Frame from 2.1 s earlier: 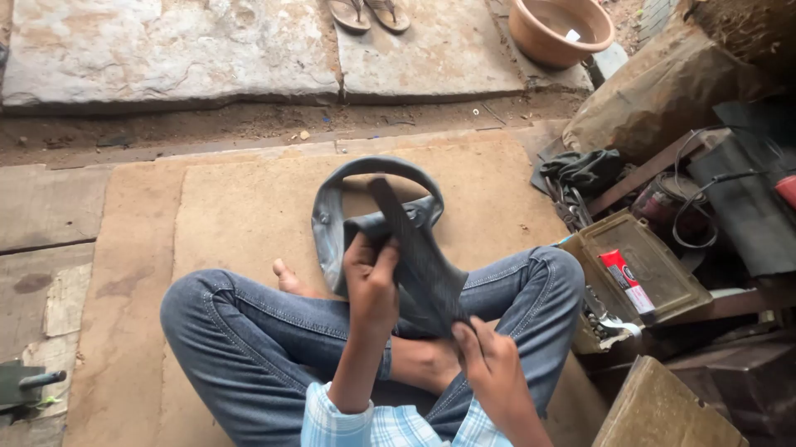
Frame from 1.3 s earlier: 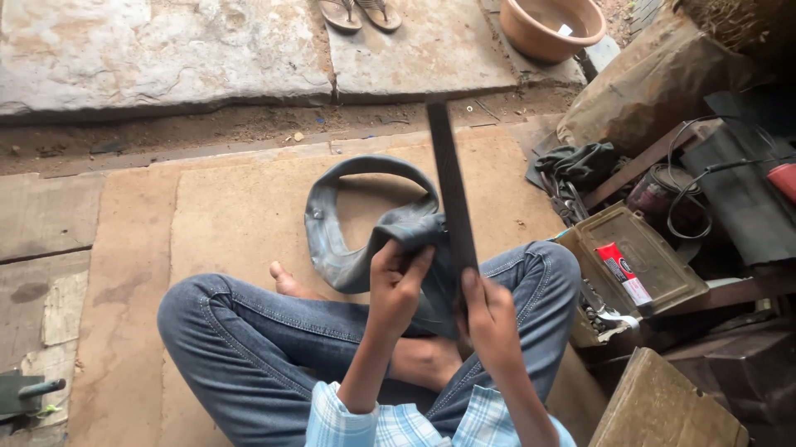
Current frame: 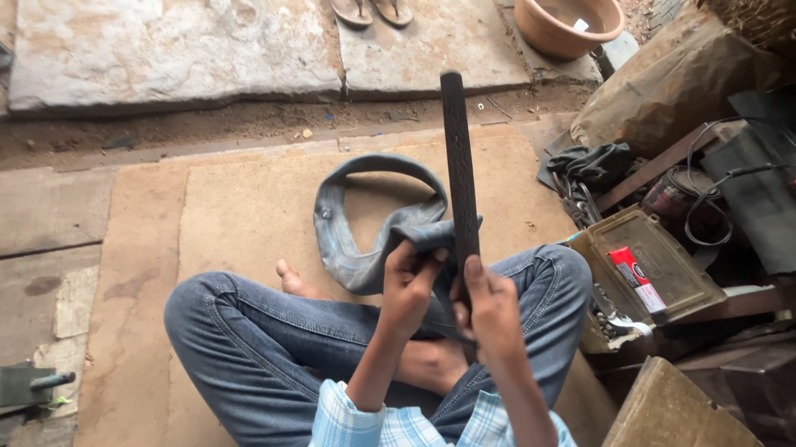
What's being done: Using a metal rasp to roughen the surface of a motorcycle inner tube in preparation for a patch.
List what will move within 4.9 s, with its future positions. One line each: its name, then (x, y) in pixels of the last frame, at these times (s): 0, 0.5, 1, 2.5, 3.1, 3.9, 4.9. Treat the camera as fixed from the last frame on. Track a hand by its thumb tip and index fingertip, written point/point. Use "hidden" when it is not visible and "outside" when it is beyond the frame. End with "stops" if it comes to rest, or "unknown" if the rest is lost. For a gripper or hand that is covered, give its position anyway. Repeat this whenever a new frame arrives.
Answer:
grey rubber inner tube: (392, 233) (393, 230) (399, 227) (401, 223) (406, 225) (387, 232) (341, 122)
long dark metal rasp: (463, 184) (464, 259) (458, 300) (476, 287) (482, 238) (463, 199) (548, 235)
left hand: (442, 254)/(446, 245) (441, 251)/(444, 237) (429, 241)/(433, 225) (435, 238)/(439, 228) (453, 245)/(456, 240) (443, 244)/(444, 236) (342, 154)/(335, 97)
right hand: (475, 263)/(456, 299) (476, 326)/(467, 364) (465, 354)/(457, 379) (493, 356)/(484, 366) (494, 289)/(477, 304) (470, 287)/(483, 253) (546, 314)/(556, 279)

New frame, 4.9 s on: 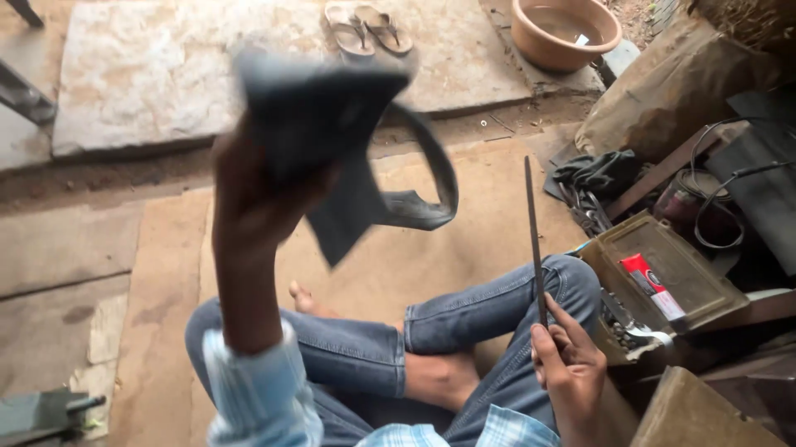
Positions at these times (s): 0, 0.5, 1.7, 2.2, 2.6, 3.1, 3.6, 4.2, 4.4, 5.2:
grey rubber inner tube: (342, 143) (391, 220) (394, 233) (385, 237) (392, 237) (390, 250) (387, 237) (390, 245) (387, 237) (393, 244)
long dark metal rasp: (536, 255) (514, 276) (444, 290) (427, 232) (458, 317) (461, 206) (468, 324) (451, 267) (469, 311) (467, 324)
left hand: (342, 170)/(337, 122) (389, 261)/(394, 247) (416, 264)/(411, 266) (424, 272)/(425, 264) (420, 264)/(418, 259) (451, 280)/(453, 268) (424, 264)/(427, 249) (441, 284)/(449, 270) (425, 267)/(429, 252) (425, 271)/(428, 264)
right hand: (535, 331)/(545, 297) (521, 348)/(528, 317) (458, 367)/(465, 336) (442, 312)/(450, 279) (471, 393)/(482, 360) (470, 297)/(483, 267) (485, 406)/(496, 373) (467, 344)/(477, 307) (487, 387)/(496, 348) (482, 404)/(497, 364)

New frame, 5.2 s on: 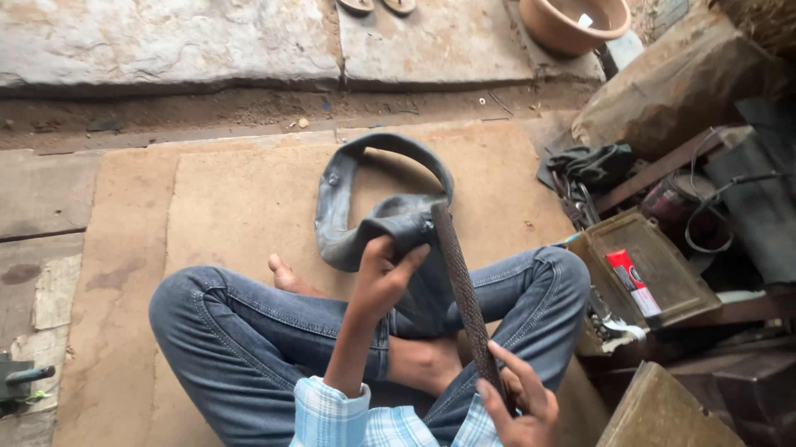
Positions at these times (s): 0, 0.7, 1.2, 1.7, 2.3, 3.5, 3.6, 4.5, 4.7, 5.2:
long dark metal rasp: (468, 304) (470, 289) (459, 197) (457, 246) (444, 281) (452, 221) (465, 271) (463, 297) (463, 236) (459, 307)
left hand: (427, 251)/(430, 243) (425, 241)/(425, 231) (446, 252)/(449, 239) (431, 255)/(427, 240) (422, 251)/(424, 235) (428, 254)/(428, 234) (418, 251)/(418, 227) (415, 243)/(412, 221) (439, 269)/(431, 251) (416, 248)/(417, 228)
right hand: (481, 385)/(497, 346) (483, 375)/(502, 323) (468, 291)/(489, 245) (470, 329)/(484, 287) (458, 365)/(474, 326) (469, 303)/(477, 267) (477, 347)/(490, 310) (495, 360)/(462, 355) (481, 303)/(454, 306) (483, 372)/(461, 368)

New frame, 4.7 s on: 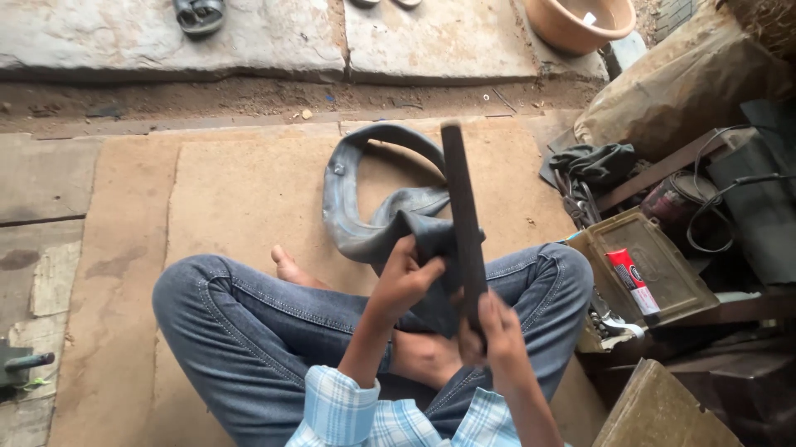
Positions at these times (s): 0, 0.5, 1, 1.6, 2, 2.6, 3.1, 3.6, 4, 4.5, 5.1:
grey rubber inner tube: (396, 220) (390, 213) (395, 215) (400, 231) (388, 212) (399, 222) (395, 235) (399, 225) (404, 251) (402, 237) (407, 232)
long dark metal rasp: (466, 230) (460, 301) (451, 239) (471, 245) (459, 303) (481, 279) (476, 212) (483, 273) (486, 233) (488, 257) (492, 288)
left hand: (441, 263)/(432, 245) (419, 241)/(420, 221) (432, 255)/(438, 234) (439, 273)/(445, 260) (395, 239)/(398, 217) (434, 254)/(438, 238) (461, 267)/(464, 256) (460, 256)/(461, 245) (480, 284)/(479, 276) (479, 275)/(483, 267) (458, 268)/(452, 253)
right hand: (483, 298)/(455, 300) (483, 366)/(461, 362) (473, 297)/(455, 316) (498, 308)/(476, 334) (498, 357)/(483, 380) (507, 339)/(489, 364) (492, 278)/(478, 306) (507, 340)/(492, 364) (513, 293)/(498, 323) (508, 318)/(494, 348) (513, 342)/(510, 367)

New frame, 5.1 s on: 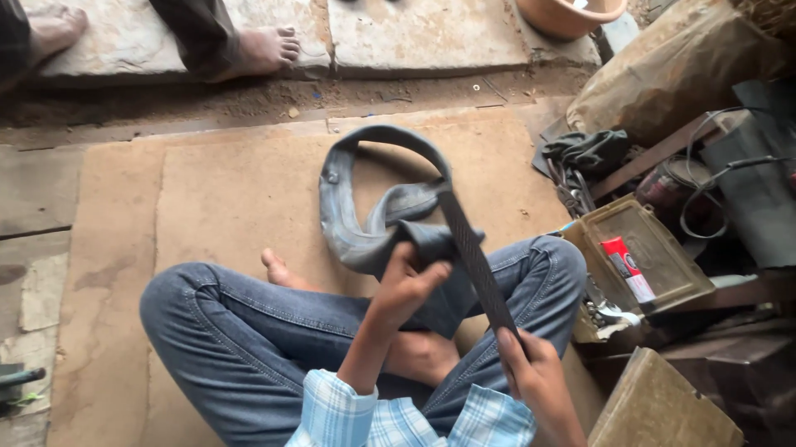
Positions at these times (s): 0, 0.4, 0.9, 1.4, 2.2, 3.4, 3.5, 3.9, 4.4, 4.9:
grey rubber inner tube: (394, 230) (388, 240) (396, 243) (392, 226) (391, 227) (396, 229) (393, 228) (384, 227) (398, 214) (395, 211)
long dark metal rasp: (483, 283) (491, 223) (489, 249) (478, 295) (463, 261) (474, 260) (451, 274) (451, 186) (453, 235) (472, 235)
left hand: (447, 265)/(440, 249) (463, 272)/(464, 258) (474, 287)/(474, 276) (442, 261)/(447, 253) (443, 264)/(445, 256) (428, 261)/(431, 240) (420, 256)/(424, 243) (431, 260)/(434, 249) (436, 246)/(431, 240) (440, 236)/(443, 222)
right hand: (504, 336)/(503, 361) (510, 290)/(504, 316) (504, 312)/(502, 346) (500, 351)/(496, 370) (482, 311)/(488, 318) (497, 321)/(493, 346) (481, 331)/(485, 342) (462, 263)/(454, 293) (465, 296)/(464, 321) (487, 294)/(484, 326)

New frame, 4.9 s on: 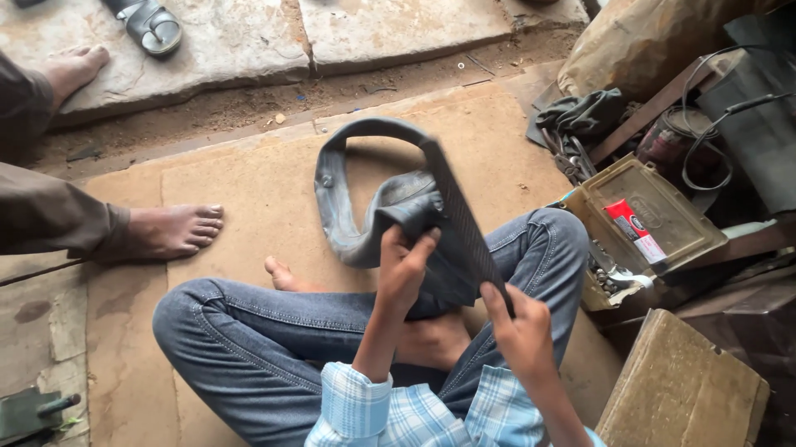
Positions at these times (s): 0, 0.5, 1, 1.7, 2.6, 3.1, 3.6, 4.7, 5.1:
long dark metal rasp: (468, 227) (445, 177) (463, 239) (444, 253) (433, 248) (447, 245) (442, 217) (440, 211) (455, 282)
left hand: (436, 232)/(438, 217) (443, 240)/(447, 232) (442, 245)/(444, 235) (409, 240)/(412, 223) (415, 242)/(417, 229) (416, 241)/(415, 218) (429, 258)/(434, 238) (425, 253)/(425, 240) (422, 256)/(428, 242)
right hand: (488, 286)/(490, 317) (474, 236)/(478, 268) (484, 298)/(489, 308) (472, 312)/(482, 320) (463, 305)/(471, 314) (475, 300)/(479, 311) (472, 280)/(473, 311) (466, 279)/(464, 299) (489, 339)/(495, 356)

